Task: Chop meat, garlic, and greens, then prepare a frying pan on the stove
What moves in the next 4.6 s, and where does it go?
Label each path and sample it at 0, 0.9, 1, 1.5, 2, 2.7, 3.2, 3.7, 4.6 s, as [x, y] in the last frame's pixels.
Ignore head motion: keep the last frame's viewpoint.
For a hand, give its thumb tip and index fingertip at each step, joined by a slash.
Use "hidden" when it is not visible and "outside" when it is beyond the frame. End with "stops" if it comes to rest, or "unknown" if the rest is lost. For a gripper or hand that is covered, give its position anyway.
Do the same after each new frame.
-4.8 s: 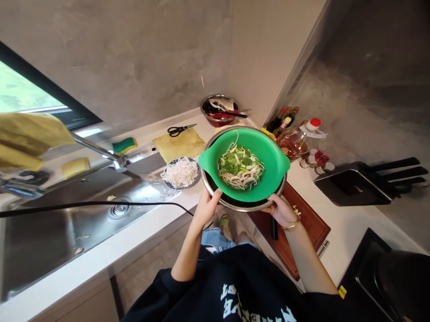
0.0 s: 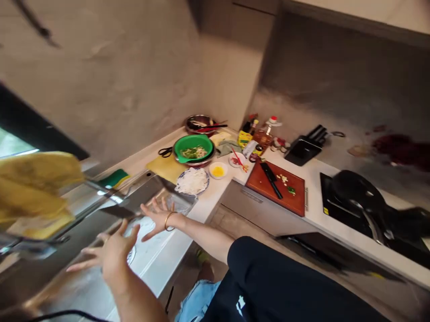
black frying pan with steel handle: [358, 195] [358, 195] [358, 195] [358, 195] [358, 195] [358, 195] [358, 195] [355, 190] [349, 185]
large black pan lid: [359, 189] [359, 189] [359, 189] [359, 189] [359, 189] [359, 189] [359, 189] [356, 185] outside
right hand: [143, 232]/[140, 208] outside outside unknown

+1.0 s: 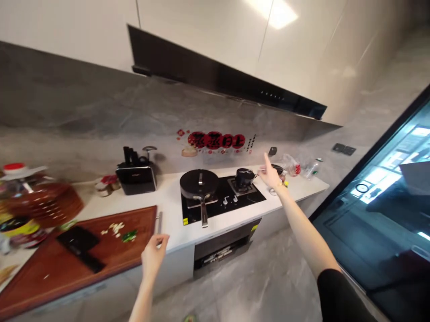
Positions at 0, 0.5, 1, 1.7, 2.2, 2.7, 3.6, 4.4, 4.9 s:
large black pan lid: [199, 182] [199, 182] [199, 182] [199, 182] [199, 182] [200, 181] [273, 206] [303, 198] [290, 191]
left hand: [167, 237]/[167, 238] [184, 208]/[181, 209] [215, 190]/[211, 191] [210, 201]/[205, 204] [205, 206]/[202, 211] [207, 205]/[208, 211] [266, 196]/[263, 198] [315, 194]/[314, 198] [302, 181]/[303, 185]
right hand: [258, 172]/[265, 153] [274, 115]/[283, 96] [273, 114]/[280, 92] [266, 112]/[274, 94] [224, 167]/[222, 166] [196, 173]/[197, 173] [291, 188]/[286, 189] [310, 187]/[309, 187] [300, 182]/[299, 183]

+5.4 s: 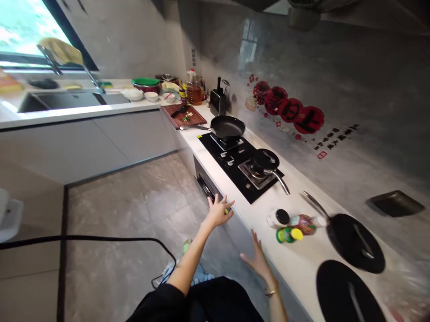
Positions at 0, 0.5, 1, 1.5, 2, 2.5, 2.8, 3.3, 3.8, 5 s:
black frying pan with steel handle: [228, 127] [228, 127] [229, 129] [213, 105] [107, 96] [61, 92] [61, 97] [72, 98] [72, 100] [36, 94]
left hand: [232, 211]/[231, 208] [176, 140]/[174, 134] [194, 127]/[193, 130] [166, 118]/[173, 121] [81, 100]/[88, 105] [51, 84]/[56, 92] [53, 86]/[58, 94] [65, 89]/[70, 96] [67, 89]/[72, 96] [59, 92]/[56, 95]
right hand: [246, 252]/[251, 232] [197, 157]/[193, 159] [197, 122]/[195, 126] [164, 112]/[165, 114] [74, 101]/[75, 107] [87, 75]/[88, 76] [92, 84]/[97, 86] [98, 85]/[97, 85] [86, 78]/[87, 80] [41, 89]/[48, 93]

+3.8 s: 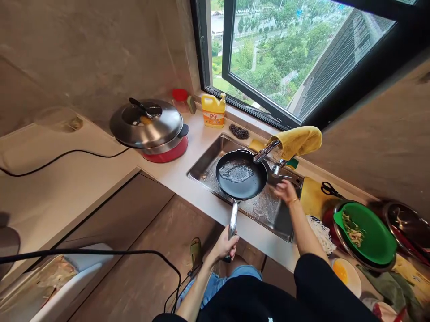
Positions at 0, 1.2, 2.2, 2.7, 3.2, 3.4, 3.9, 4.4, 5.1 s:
black frying pan with steel handle: [241, 174] [220, 164] [220, 134] [211, 128] [281, 249] [318, 313] hidden hidden hidden
left hand: [240, 235]/[237, 231] [228, 235]/[223, 220] [191, 234]/[192, 221] [176, 242]/[178, 226] outside/[180, 311] outside unknown
right hand: [282, 180]/[281, 181] [214, 226]/[216, 224] [191, 214]/[191, 210] [168, 227]/[171, 217] [157, 321]/[168, 315] outside unknown

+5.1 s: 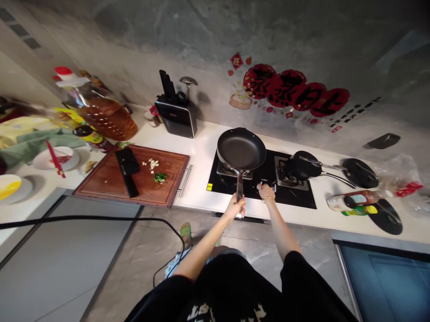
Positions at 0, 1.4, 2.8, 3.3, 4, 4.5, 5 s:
black frying pan with steel handle: [241, 149] [240, 150] [230, 158] stops
left hand: [247, 197]/[242, 197] [237, 204]/[242, 210] [186, 271]/[194, 253] outside/[126, 312] [34, 298]/[44, 282] outside outside

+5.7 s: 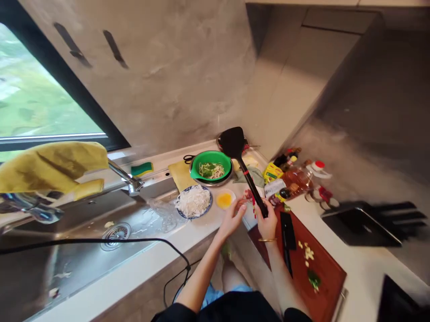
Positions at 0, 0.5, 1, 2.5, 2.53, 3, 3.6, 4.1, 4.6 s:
black spatula with red band: [245, 170] [306, 241] [182, 253] [106, 238] [105, 238] [139, 245] outside outside outside
left hand: [245, 206]/[246, 197] [312, 312]/[315, 313] [132, 257]/[131, 247] [133, 188]/[137, 187] [131, 188]/[135, 186] [129, 188]/[134, 186] outside outside outside
right hand: [257, 207]/[259, 201] [301, 314]/[307, 304] [194, 312]/[196, 295] [125, 258]/[124, 254] [124, 259]/[124, 253] [137, 273]/[141, 260] outside unknown

